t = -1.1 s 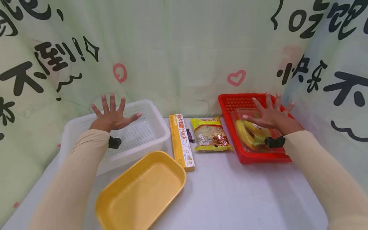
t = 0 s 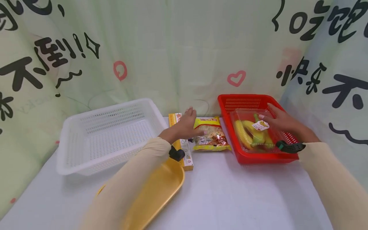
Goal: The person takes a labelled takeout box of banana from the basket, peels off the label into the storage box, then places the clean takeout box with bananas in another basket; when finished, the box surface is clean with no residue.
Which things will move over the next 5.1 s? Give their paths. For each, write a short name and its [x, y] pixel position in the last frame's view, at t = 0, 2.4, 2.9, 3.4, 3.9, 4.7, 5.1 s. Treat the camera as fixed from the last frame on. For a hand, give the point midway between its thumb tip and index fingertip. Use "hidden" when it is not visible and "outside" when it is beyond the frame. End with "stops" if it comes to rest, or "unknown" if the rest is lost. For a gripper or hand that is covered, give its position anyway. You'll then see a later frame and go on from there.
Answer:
clear plastic box of bananas: [255, 131] hidden [255, 124] [258, 121] [256, 120] [251, 126] [242, 132]
white banana label sticker: [260, 125] hidden [261, 116] [267, 112] [265, 110] [258, 114] [248, 121]
left hand: [205, 121] [247, 135] [246, 135] [246, 136] [248, 132] [229, 127] [208, 120]

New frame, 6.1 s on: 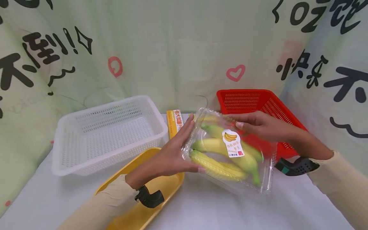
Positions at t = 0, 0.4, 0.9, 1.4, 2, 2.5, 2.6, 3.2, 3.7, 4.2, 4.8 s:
clear plastic box of bananas: [228, 152] [227, 168] [231, 183] [236, 195] [237, 198] [234, 198] stops
white banana label sticker: [233, 143] [230, 159] [235, 174] [238, 186] [239, 191] [234, 187] stops
left hand: [204, 144] [201, 159] [206, 173] [210, 185] [212, 192] [209, 190] unknown
right hand: [234, 124] [231, 137] [235, 150] [236, 162] [233, 166] [229, 165] [228, 165] [232, 166] [230, 172] [228, 174] [228, 176]

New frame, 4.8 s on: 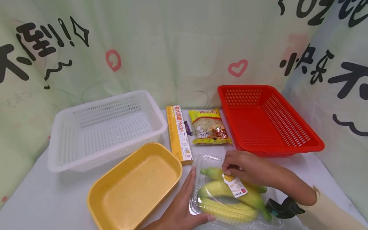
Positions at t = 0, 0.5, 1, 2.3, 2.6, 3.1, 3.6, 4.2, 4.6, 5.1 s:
white banana label sticker: [235, 185] [236, 184] [237, 183] [239, 184] [240, 185] [240, 186] [239, 187] [241, 187] [242, 185] [242, 181]
right hand: [228, 174] [232, 172] [235, 171] [239, 168] [242, 168] [242, 169] [239, 178] [241, 174] [243, 171] [242, 168]

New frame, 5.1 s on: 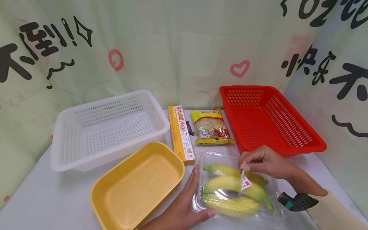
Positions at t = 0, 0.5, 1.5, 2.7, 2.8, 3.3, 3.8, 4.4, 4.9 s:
white banana label sticker: [245, 181] [266, 155] [240, 162] [208, 165] [206, 162] [184, 161] [177, 164] [170, 171] [168, 175]
left hand: [209, 185] [209, 186] [208, 187] [167, 170] [162, 169] [143, 170] [131, 175] [113, 186] [118, 195]
right hand: [245, 168] [258, 149] [241, 154] [211, 155] [208, 155] [192, 156] [183, 160] [176, 162] [174, 167]

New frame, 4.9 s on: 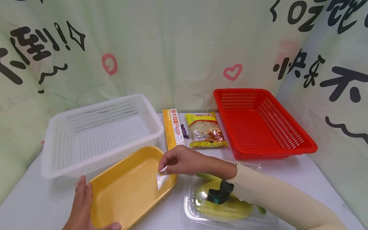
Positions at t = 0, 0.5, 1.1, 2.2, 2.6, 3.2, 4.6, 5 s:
left hand: [111, 200] [113, 207] [114, 206] [113, 206] [113, 201] [151, 198] [197, 198] [196, 195]
right hand: [168, 170] [167, 170] [166, 170] [173, 166] [184, 163] [213, 160] [265, 157] [263, 159]

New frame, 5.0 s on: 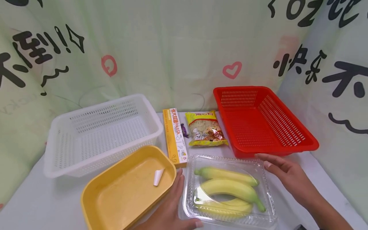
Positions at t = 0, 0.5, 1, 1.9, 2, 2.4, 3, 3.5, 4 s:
clear plastic box of bananas: [228, 190] [227, 191] [224, 192] [215, 184] [213, 182] [207, 173] [196, 165] [178, 151] [154, 138]
left hand: [196, 194] [197, 192] [196, 191] [183, 186] [181, 184] [174, 177] [163, 170] [147, 157] [126, 149]
right hand: [263, 157] [255, 163] [251, 162] [248, 153] [247, 152] [244, 151] [239, 157] [220, 144] [197, 132]

